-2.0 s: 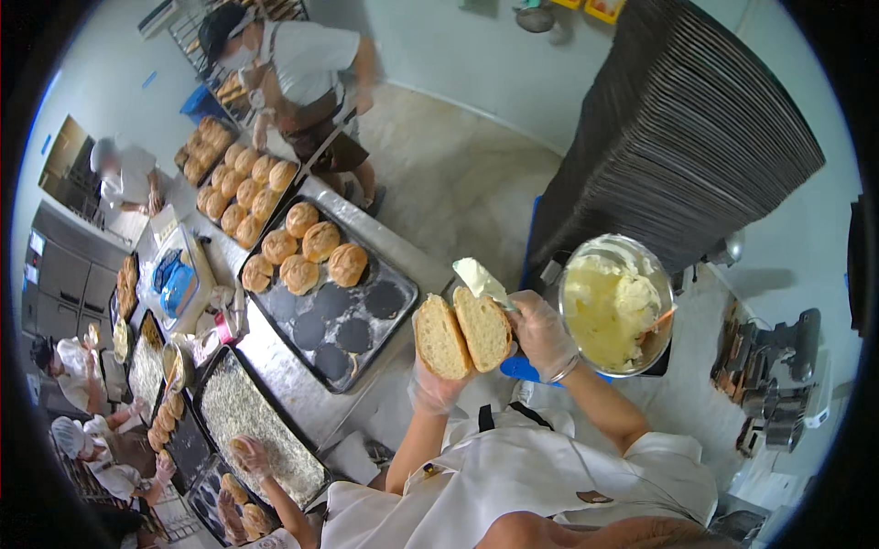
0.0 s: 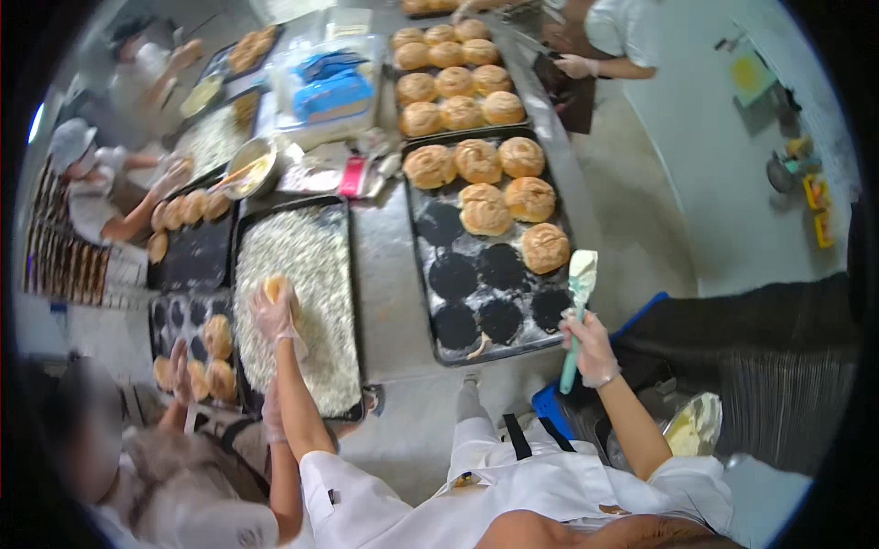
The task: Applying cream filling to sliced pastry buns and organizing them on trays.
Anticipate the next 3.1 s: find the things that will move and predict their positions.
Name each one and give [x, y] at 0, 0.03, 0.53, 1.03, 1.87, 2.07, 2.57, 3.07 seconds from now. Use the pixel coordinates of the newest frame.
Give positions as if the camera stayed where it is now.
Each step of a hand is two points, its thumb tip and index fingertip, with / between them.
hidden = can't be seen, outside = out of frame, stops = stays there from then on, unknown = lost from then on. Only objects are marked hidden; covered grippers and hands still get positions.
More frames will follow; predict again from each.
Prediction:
teal spatula: [577, 316] [588, 310] [577, 273] [624, 317] [669, 405] [676, 422] [689, 458] [698, 452]
sliced golden bun: [276, 290] [300, 279] [306, 283] hidden hidden hidden hidden hidden
sliced golden bun: [545, 247] [545, 247] [559, 254] [586, 311] [624, 426] [607, 434] [679, 448] [670, 442]
left hand: [282, 285]/[258, 284] [300, 282]/[274, 282] [556, 229]/[541, 230] [587, 277]/[586, 272] [629, 417]/[641, 411] [608, 430]/[627, 422] [677, 447]/[685, 430] [669, 419]/[685, 418]
right hand: [571, 318]/[567, 314] [577, 312]/[574, 308] [573, 266]/[572, 266] [622, 326]/[612, 316] [652, 436]/[652, 434] [641, 407]/[639, 409] [687, 471]/[685, 466] [687, 464]/[693, 461]

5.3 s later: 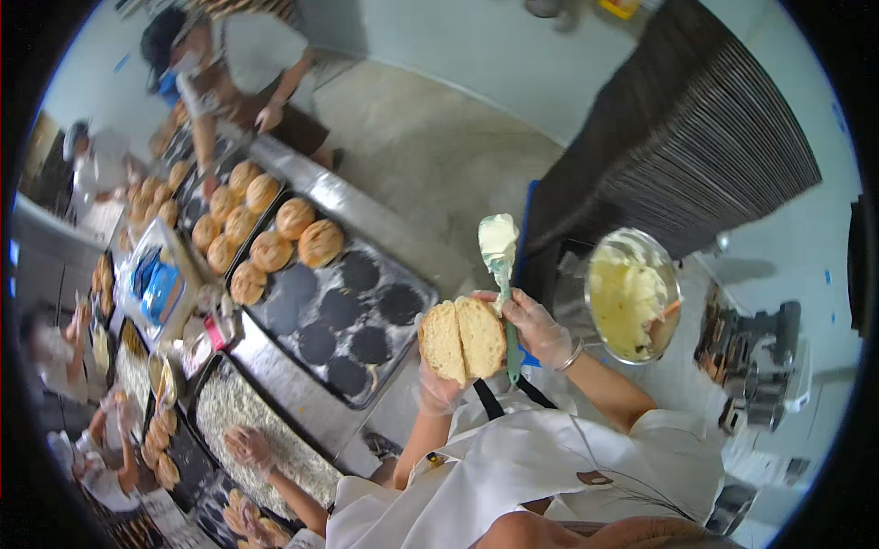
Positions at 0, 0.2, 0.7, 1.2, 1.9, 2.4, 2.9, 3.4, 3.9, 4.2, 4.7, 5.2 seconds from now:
teal spatula: [505, 291] [599, 278] [653, 306] [647, 309] [685, 296] [618, 305] [458, 322] [407, 265] [350, 241] [389, 261] [560, 294] hidden
sliced golden bun: [461, 339] [540, 322] [611, 312] [611, 326] [621, 325] [588, 328] [311, 429] [249, 433] hidden hidden hidden hidden
sliced golden bun: [320, 243] [320, 243] [320, 243] [320, 243] [320, 243] [320, 243] [320, 243] [320, 243] [329, 247] [348, 278] [514, 327] [563, 355]
left hand: [476, 352]/[472, 320] [544, 334]/[547, 300] [580, 299]/[602, 288] [577, 303]/[609, 292] [592, 307]/[617, 290] [554, 323]/[565, 294] [282, 436]/[289, 406] [254, 393]/[236, 400] [316, 231]/[317, 242] [330, 268]/[336, 263] [500, 317]/[528, 306] [556, 364]/[548, 341]
right hand: [503, 302]/[481, 297] [594, 291]/[586, 293] [655, 316]/[655, 311] [649, 325]/[651, 317] [684, 308]/[683, 288] [630, 323]/[621, 305] [465, 327]/[459, 332] [390, 277]/[392, 274] [336, 243]/[341, 246] [376, 273]/[374, 272] [559, 312]/[550, 312] [582, 300]/[581, 294]

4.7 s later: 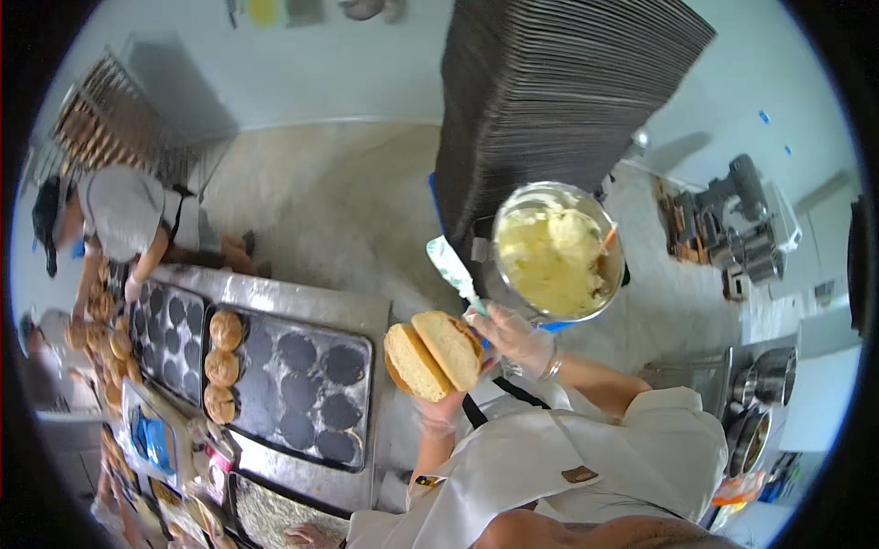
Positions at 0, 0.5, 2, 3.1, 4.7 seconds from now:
teal spatula: [470, 296] hidden [445, 381] [236, 340] [515, 258]
sliced golden bun: [431, 355] [496, 360] [409, 442] [296, 533] hidden
sliced golden bun: [221, 366] [221, 366] [221, 366] [221, 366] [459, 342]
left hand: [413, 353]/[440, 325] [492, 370]/[481, 346] [415, 447]/[394, 417] [253, 419]/[253, 414] [426, 356]/[439, 320]
right hand: [474, 317]/[470, 317] [519, 270]/[516, 264] [460, 378]/[468, 363] [232, 345]/[238, 347] [536, 260]/[515, 244]

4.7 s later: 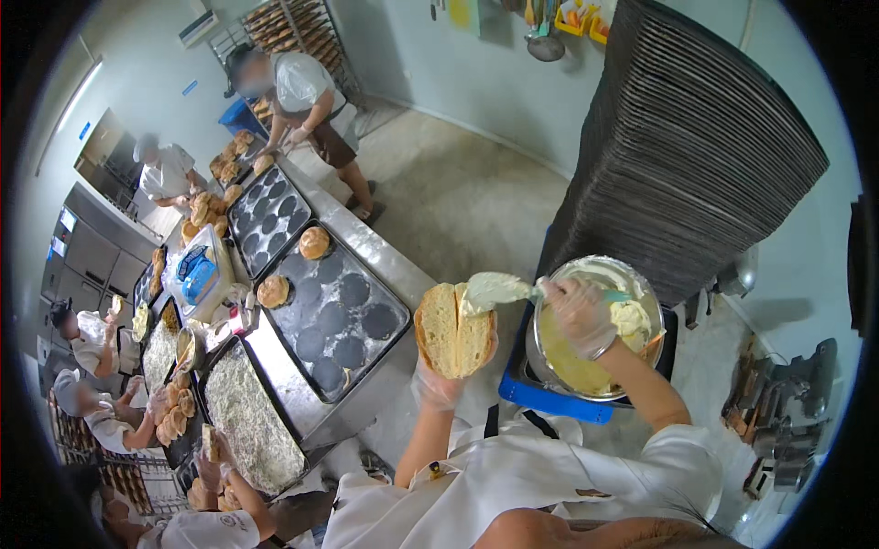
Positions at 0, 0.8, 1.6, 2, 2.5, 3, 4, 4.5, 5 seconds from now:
teal spatula: [538, 292] [413, 361] [332, 271] [302, 275] [326, 283] [504, 316] [589, 337] [557, 325] [433, 330]
sliced golden bun: [456, 329] [363, 353] [251, 427] [251, 427] [251, 427] [251, 427] [251, 427] hidden hidden
sliced golden bun: [273, 291] [273, 291] [273, 291] [288, 286] [297, 300] [443, 334] [522, 334] [503, 344] [382, 370]
left hand: [426, 324]/[453, 305] [335, 356]/[349, 332] [258, 359]/[245, 358] [271, 290]/[271, 295] [292, 303]/[290, 297] [415, 323]/[455, 314] [488, 312]/[522, 309] [468, 322]/[498, 311] [355, 365]/[370, 344]
right hand: [556, 305]/[544, 281] [424, 362]/[409, 352] [325, 276]/[332, 277] [289, 282]/[293, 281] [320, 290]/[320, 289] [505, 328]/[510, 327] [592, 344]/[594, 350] [560, 342]/[561, 331] [444, 332]/[452, 332]

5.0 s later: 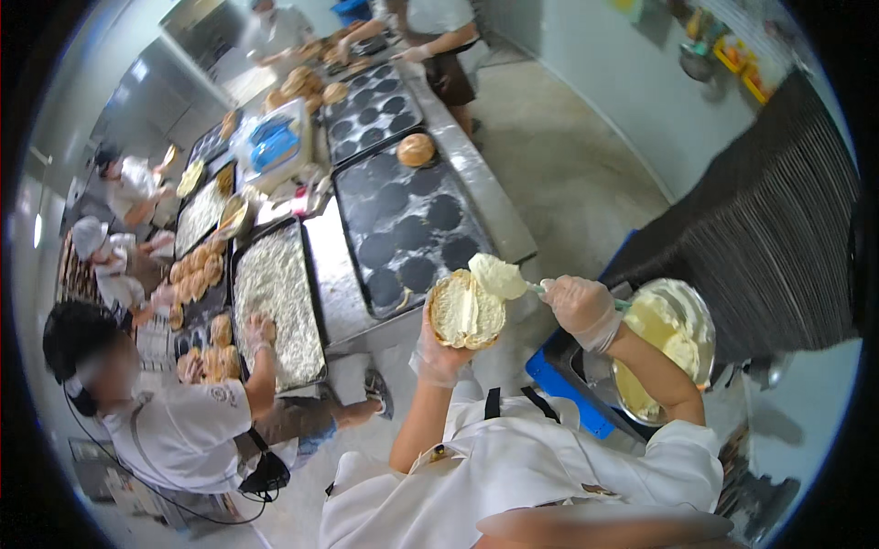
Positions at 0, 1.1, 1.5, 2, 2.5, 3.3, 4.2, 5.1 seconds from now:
teal spatula: [538, 290] [467, 193] [426, 181] [419, 186] [429, 204] [557, 266] [539, 297] [587, 335]
sliced golden bun: [467, 310] [260, 290] [260, 290] [260, 290] [260, 290] hidden hidden hidden
sliced golden bun: [415, 150] [415, 150] [412, 160] [395, 189] [376, 210] [478, 283] [480, 290] [559, 313]
left hand: [436, 293]/[461, 278] [309, 215]/[296, 207] [432, 142]/[434, 146] [394, 184]/[396, 194] [363, 210]/[384, 193] [437, 262]/[473, 250] [446, 274]/[478, 267] [554, 338]/[557, 293]
right hand: [549, 296]/[557, 301] [466, 199]/[475, 204] [431, 185]/[435, 187] [416, 190]/[422, 185] [424, 210]/[423, 210] [566, 275]/[557, 255] [542, 301]/[543, 299] [584, 346]/[585, 330]

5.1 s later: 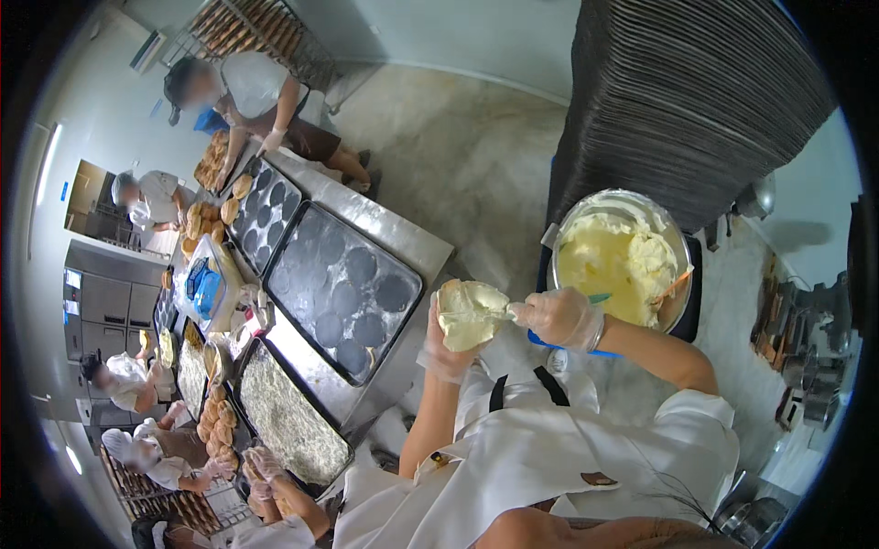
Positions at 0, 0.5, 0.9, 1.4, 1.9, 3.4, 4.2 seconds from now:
teal spatula: [522, 310] [517, 315] [499, 341] [428, 277] [481, 257] [634, 256] [599, 285]
sliced golden bun: [470, 314] [449, 326] [405, 349] [269, 441] [288, 440] stops
left hand: [497, 327]/[468, 291] [464, 336]/[448, 311] [405, 350]/[404, 329] [260, 433]/[256, 439] [314, 377]/[294, 382] [409, 429]/[393, 431] [381, 414]/[378, 413]
right hand: [525, 321]/[517, 307] [523, 320]/[529, 316] [500, 340]/[504, 353] [414, 279]/[418, 291] [466, 267]/[461, 271] [610, 205]/[615, 190] [439, 324]/[436, 318]

